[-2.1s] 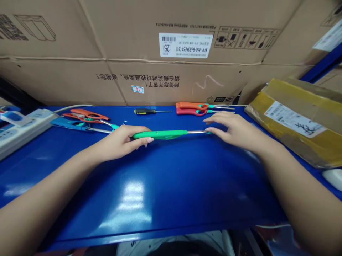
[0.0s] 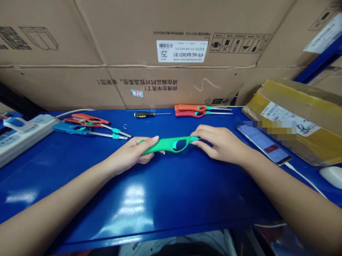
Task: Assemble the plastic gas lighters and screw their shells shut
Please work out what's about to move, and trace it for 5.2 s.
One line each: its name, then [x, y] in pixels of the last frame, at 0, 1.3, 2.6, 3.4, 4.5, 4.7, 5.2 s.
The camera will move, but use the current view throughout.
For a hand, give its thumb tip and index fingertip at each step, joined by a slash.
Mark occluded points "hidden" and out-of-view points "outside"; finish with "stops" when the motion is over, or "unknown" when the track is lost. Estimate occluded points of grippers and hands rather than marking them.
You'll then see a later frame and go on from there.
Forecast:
green gas lighter: [170, 145] [179, 148] [177, 152] stops
black and yellow screwdriver: [148, 114] [148, 114] [148, 114] [143, 103] [206, 129] [203, 131] [199, 133]
left hand: [160, 137]/[160, 155] [126, 129]/[122, 130] [159, 143]/[159, 139] [160, 153]/[160, 148] [174, 166]/[172, 154] [174, 167]/[172, 155] [174, 168]/[173, 157]
right hand: [194, 143]/[190, 140] [194, 148]/[197, 142] [191, 147]/[188, 140] [152, 115]/[154, 112] [203, 125]/[212, 116] [198, 128]/[207, 117] [197, 135]/[202, 120]

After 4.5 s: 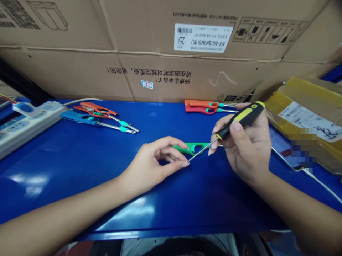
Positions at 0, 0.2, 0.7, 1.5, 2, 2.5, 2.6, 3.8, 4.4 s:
green gas lighter: [190, 148] [190, 148] [190, 148] [190, 148] [185, 148] [204, 162] [203, 162] [198, 165] [202, 165]
black and yellow screwdriver: [231, 127] [227, 128] [224, 131] [224, 134] [237, 125] [233, 131] [229, 133] [209, 144] [196, 142]
tiny silver screw: [189, 161] [188, 161] [187, 163] [186, 162] [192, 157] [192, 167] [192, 167] [188, 167] hidden
left hand: [190, 164]/[187, 151] [190, 165]/[187, 152] [190, 166]/[187, 154] [185, 166]/[189, 153] [176, 161]/[179, 139] [194, 178]/[197, 161] [193, 178]/[197, 162] [194, 181]/[196, 163] [195, 183]/[195, 166]
right hand: [231, 122]/[240, 112] [224, 124]/[233, 113] [225, 132]/[229, 115] [216, 140]/[228, 124] [231, 124]/[239, 108] [222, 134]/[233, 102] [217, 139]/[226, 105] [197, 159]/[203, 122] [194, 154]/[181, 113]

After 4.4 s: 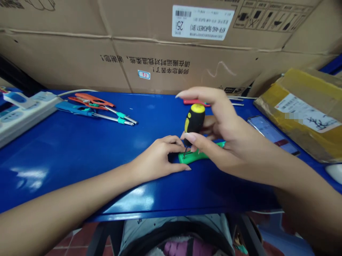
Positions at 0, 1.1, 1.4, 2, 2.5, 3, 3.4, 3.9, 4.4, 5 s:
green gas lighter: [199, 154] [198, 156] [201, 154] [202, 153] [190, 158] [196, 155] [192, 158] [191, 159] [209, 146] [185, 158]
black and yellow screwdriver: [192, 127] [205, 136] [206, 134] [202, 134] [201, 136] [197, 134] [199, 140] [200, 140] [202, 138] [201, 143]
right hand: [191, 140]/[178, 99] [201, 144]/[197, 127] [200, 141]/[198, 127] [213, 134]/[184, 114] [190, 145]/[184, 131] [201, 138]/[181, 118] [198, 148]/[182, 130] [202, 141]/[180, 129] [194, 151]/[183, 130] [198, 147]/[180, 138]

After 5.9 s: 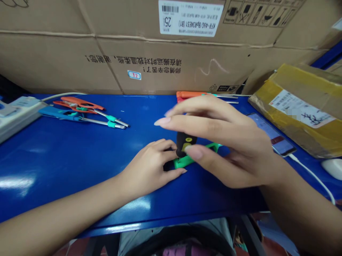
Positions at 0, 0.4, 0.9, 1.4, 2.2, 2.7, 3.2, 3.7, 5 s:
green gas lighter: [188, 160] [188, 160] [200, 153] [185, 165] [182, 165] [198, 151] [197, 152] hidden [191, 160]
black and yellow screwdriver: [185, 144] [184, 144] [183, 153] [186, 144] [180, 149] [178, 150] [178, 151] [176, 158] [183, 143]
right hand: [189, 150]/[161, 127] [189, 150]/[160, 126] [184, 157]/[157, 143] [176, 156]/[164, 134] [184, 153]/[159, 150] [185, 157]/[155, 140] [181, 158]/[156, 140] [175, 173]/[158, 145] [190, 146]/[167, 124]

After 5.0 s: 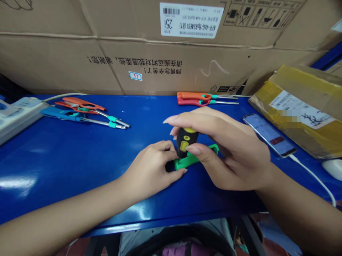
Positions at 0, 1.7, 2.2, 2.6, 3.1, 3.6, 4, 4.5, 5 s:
green gas lighter: [191, 160] hidden [183, 165] [194, 158] [198, 157] [195, 158] [194, 154] [183, 133] [192, 91]
black and yellow screwdriver: [185, 144] [186, 154] [186, 154] [196, 138] [181, 105] [142, 102] stops
right hand: [192, 146]/[169, 125] [187, 161]/[160, 135] [191, 158]/[164, 135] [192, 142]/[179, 115] [174, 106]/[180, 101] [137, 105]/[137, 97] [165, 132]/[163, 128] [188, 138]/[181, 129] [190, 97]/[189, 89]

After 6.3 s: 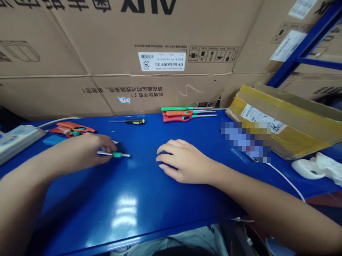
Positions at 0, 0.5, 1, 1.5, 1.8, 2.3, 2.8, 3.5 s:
blue lighter shell cover: [55, 140] [107, 153] [149, 164] [162, 168] [158, 152] [159, 152] [161, 152] [157, 150]
blue lighter shell with gas tank: hidden hidden [147, 172] [159, 177] [159, 177] [159, 177] [161, 175] [161, 174]
metal nozzle tube with teal igniter: [106, 154] [160, 163] [175, 168] [204, 175] [204, 175] [204, 175] [200, 171] [200, 166]
left hand: [124, 145]/[122, 143] [147, 171]/[154, 150] [138, 175]/[144, 165] [161, 174]/[164, 164] [148, 152]/[150, 144] [147, 153]/[151, 149] [153, 181]/[153, 178] [154, 176]/[152, 175]
right hand: [162, 167]/[158, 164] [177, 166]/[178, 163] [182, 168]/[185, 169] [183, 171]/[190, 169] [178, 145]/[179, 149] [180, 144]/[182, 143] [184, 167]/[185, 169] [177, 151]/[178, 150]

